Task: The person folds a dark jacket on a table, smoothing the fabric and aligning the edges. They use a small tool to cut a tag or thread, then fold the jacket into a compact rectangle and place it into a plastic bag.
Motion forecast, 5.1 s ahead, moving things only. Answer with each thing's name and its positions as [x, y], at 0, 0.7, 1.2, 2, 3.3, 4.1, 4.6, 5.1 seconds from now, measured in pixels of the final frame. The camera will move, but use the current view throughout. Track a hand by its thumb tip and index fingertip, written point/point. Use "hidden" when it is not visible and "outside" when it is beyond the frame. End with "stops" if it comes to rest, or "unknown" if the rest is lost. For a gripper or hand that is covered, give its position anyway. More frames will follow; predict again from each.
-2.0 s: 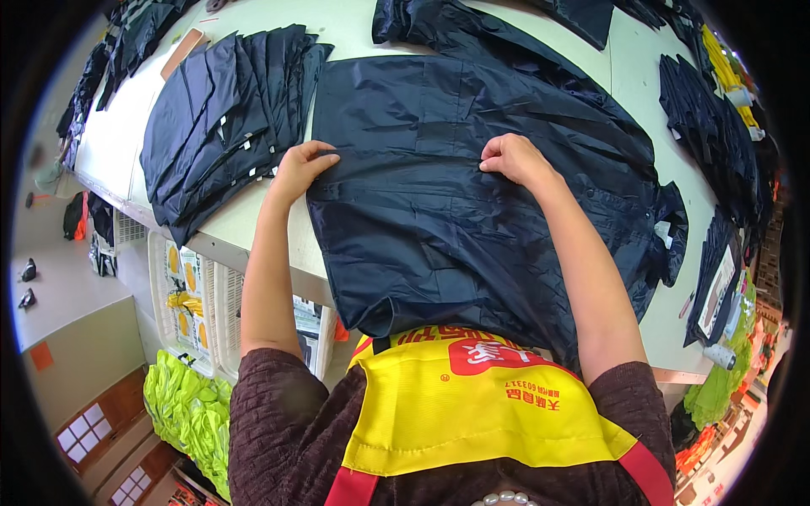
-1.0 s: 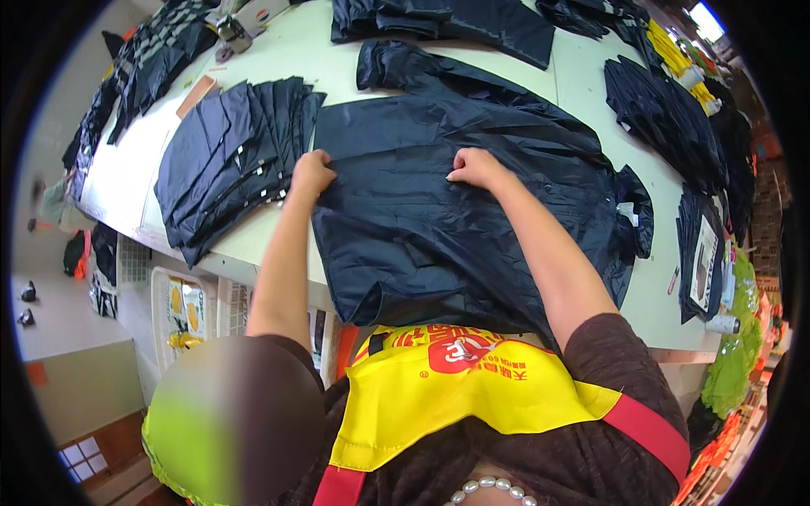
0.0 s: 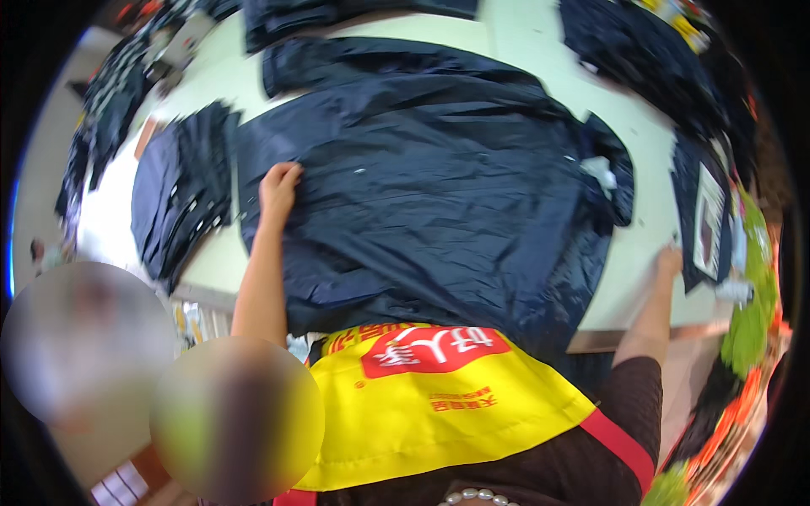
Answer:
dark navy jacket: [424, 196] [375, 205] [365, 204] [375, 219] [441, 219] [277, 382] [272, 434] [439, 167]
pink thread snips: [675, 240] [365, 176] [302, 191] [306, 192] [660, 257] stops
left hand: [298, 167]/[299, 169] [296, 178]/[298, 177] [300, 180]/[304, 179] [290, 185]/[291, 183] [578, 274]/[544, 225] [234, 432]/[227, 423] unknown
right hand: [666, 242]/[672, 248] [379, 166]/[365, 199] [310, 178]/[313, 202] [313, 197]/[334, 192] [601, 221]/[592, 206] [429, 311]/[397, 284] outside/[453, 493] [583, 285]/[579, 283]

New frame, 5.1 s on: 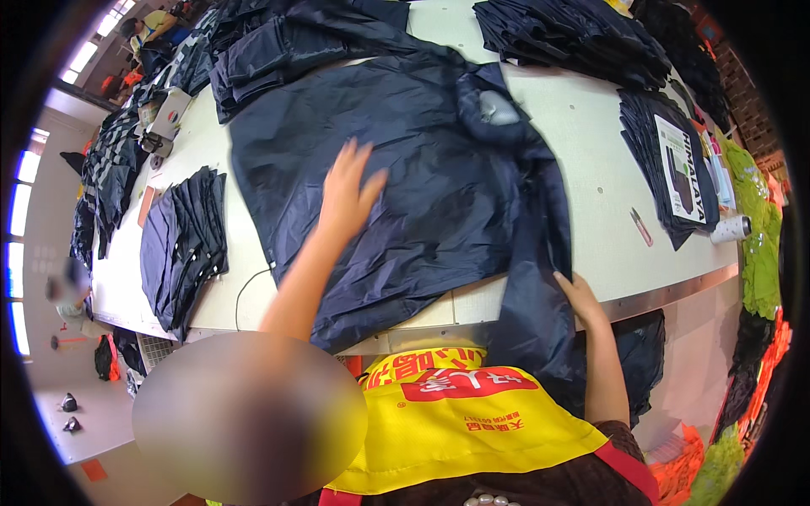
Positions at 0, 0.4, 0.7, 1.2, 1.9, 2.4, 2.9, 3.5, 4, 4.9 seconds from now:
dark navy jacket: [399, 190] [414, 182] [384, 185] [409, 178] [408, 171] [394, 199] [374, 164] [401, 203] [403, 212] [388, 195]
left hand: [382, 179]/[367, 146] [292, 249]/[273, 231] [276, 210]/[263, 210] [260, 182]/[252, 189] [300, 233]/[277, 207] [276, 298]/[265, 295] [182, 256]/[183, 247] [282, 320]/[278, 334] [280, 346]/[272, 344] [253, 229]/[246, 223]
right hand: [557, 273]/[558, 273] [594, 286]/[599, 292] [553, 204]/[574, 181] [604, 148]/[607, 161] [521, 177]/[544, 152] [538, 269]/[559, 231] [557, 267]/[544, 234] [500, 317]/[498, 277] [480, 340]/[469, 323] [450, 195]/[443, 185]

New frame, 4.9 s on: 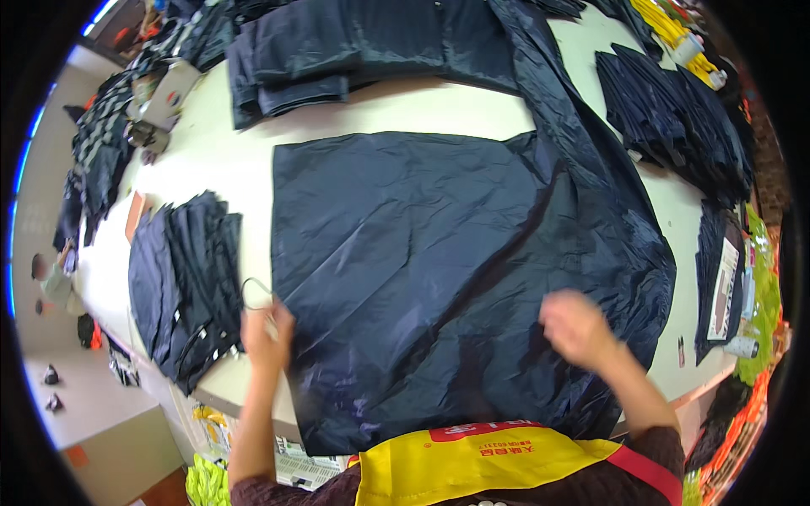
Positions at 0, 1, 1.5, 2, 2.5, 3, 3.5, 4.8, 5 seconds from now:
dark navy jacket: [456, 278] [478, 264] [478, 264] [478, 264] [478, 264] [479, 252] [498, 283] [488, 225] [484, 242]
left hand: [284, 314]/[273, 304] [290, 203]/[259, 188] [391, 328]/[357, 289] [360, 419]/[330, 396] [314, 414]/[290, 395] [339, 391]/[333, 377] [553, 433]/[583, 407] [376, 296]/[339, 265] [334, 294]/[336, 287]
right hand: [551, 331]/[547, 319] [598, 227]/[621, 195] [618, 273]/[648, 253] unknown

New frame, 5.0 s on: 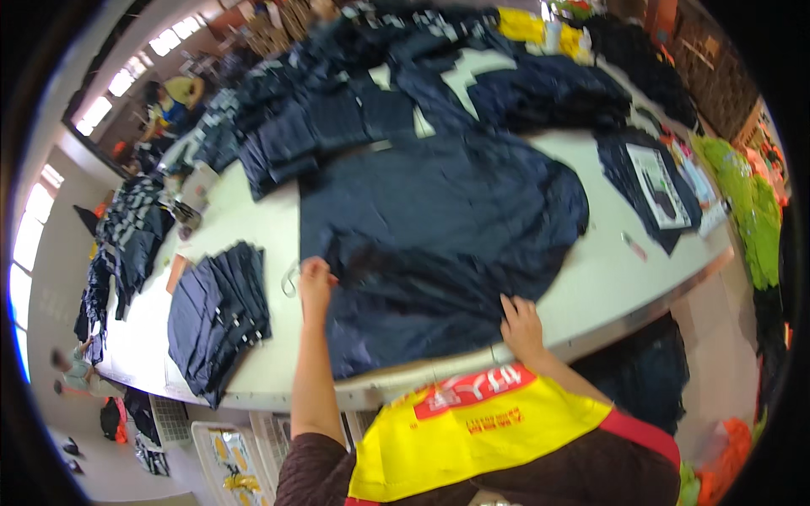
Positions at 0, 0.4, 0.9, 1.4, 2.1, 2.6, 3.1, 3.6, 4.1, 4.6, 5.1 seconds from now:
dark navy jacket: [437, 247] [425, 264] [428, 259] [424, 258] [432, 266] [437, 265] [436, 266] [437, 275] [449, 276] [449, 276] [437, 295]
left hand: [324, 263]/[325, 263] [299, 373]/[299, 361] [296, 328]/[298, 329] [286, 331]/[289, 327] [292, 347]/[291, 344] [351, 357]/[335, 338] [332, 388]/[328, 363] [309, 333]/[301, 324] [368, 336]/[349, 313] [409, 262]/[417, 252] [372, 340]/[352, 340]
right hand: [506, 321]/[505, 297] [512, 331]/[511, 307] [561, 243]/[559, 234] [516, 334]/[495, 324] [531, 275]/[540, 242] [513, 334]/[502, 323] [547, 305]/[526, 295] [534, 292]/[547, 289] [482, 341]/[480, 306] [451, 157]/[458, 149] [475, 138]/[482, 141]

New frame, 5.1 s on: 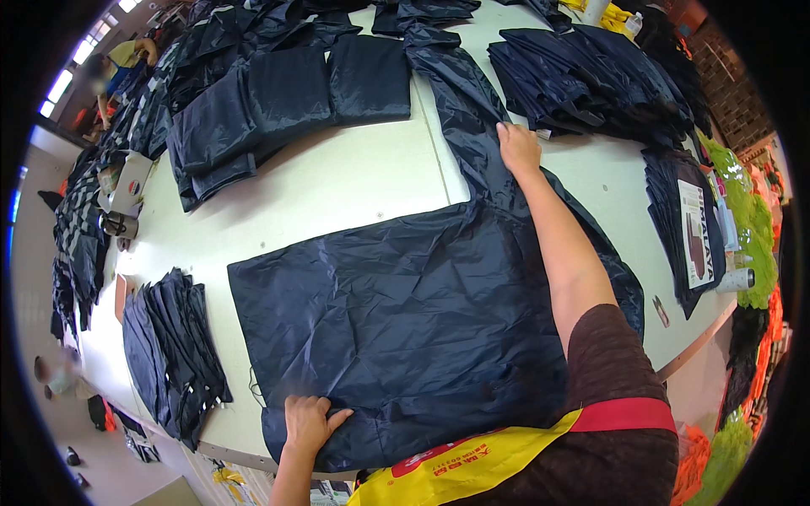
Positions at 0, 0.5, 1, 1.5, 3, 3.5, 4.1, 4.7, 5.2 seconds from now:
dark navy jacket: [424, 323] [429, 329] [417, 321] [449, 334] [407, 333] [404, 335] [412, 328] [394, 386] [410, 363]
left hand: [350, 413]/[326, 409] [413, 310]/[406, 295] [497, 260]/[486, 218] [495, 250]/[481, 208] [250, 287]/[244, 280] [303, 306]/[295, 286] [264, 263]/[247, 241] [266, 430]/[266, 417] [266, 393]/[254, 389]
right hand: [498, 126]/[504, 129] [494, 94]/[503, 102] [488, 69]/[489, 76] [496, 78]/[491, 63] [452, 246]/[462, 201] [417, 271]/[418, 228] [494, 201]/[493, 180] [515, 408]/[492, 386] [470, 392]/[456, 363]

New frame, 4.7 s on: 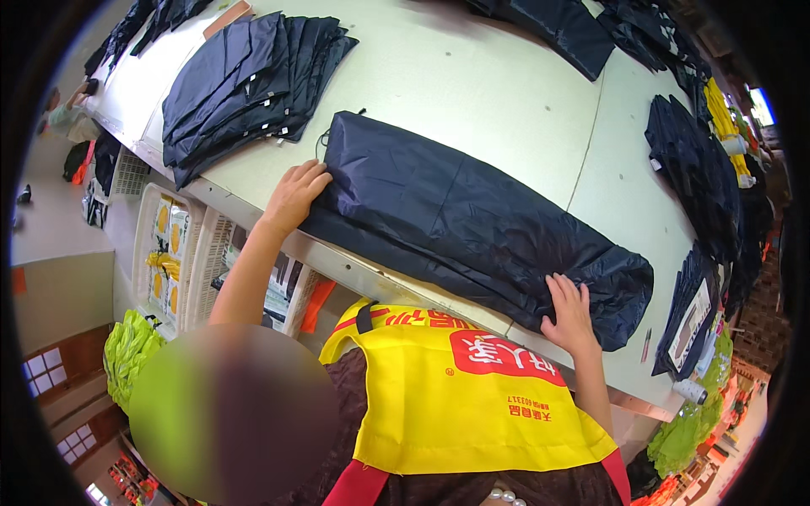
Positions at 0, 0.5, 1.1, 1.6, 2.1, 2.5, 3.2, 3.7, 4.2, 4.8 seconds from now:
dark navy jacket: [468, 228] [495, 219] [520, 220] [540, 236] [524, 241] [518, 241] [594, 252] stops
folded dark navy garment: [582, 44] [582, 44] [582, 44] [582, 44] [582, 44] [591, 55] [572, 132] [498, 224] [493, 214] [482, 216]
left hand: [311, 190]/[327, 175] [350, 153]/[321, 152] [368, 199]/[368, 183] [471, 197]/[467, 185] [478, 212]/[465, 203] [473, 216]/[464, 207] [494, 257]/[481, 200] [482, 278]/[483, 249] [522, 272]/[540, 239] [517, 249]/[532, 209]
right hand: [545, 315]/[549, 278] [509, 283]/[524, 247] [401, 254]/[409, 207] [419, 286]/[418, 269] [585, 96]/[586, 92] [575, 92]/[575, 93] [611, 146]/[599, 149] [549, 214]/[546, 205] [547, 202]/[557, 201] [688, 254]/[676, 238]

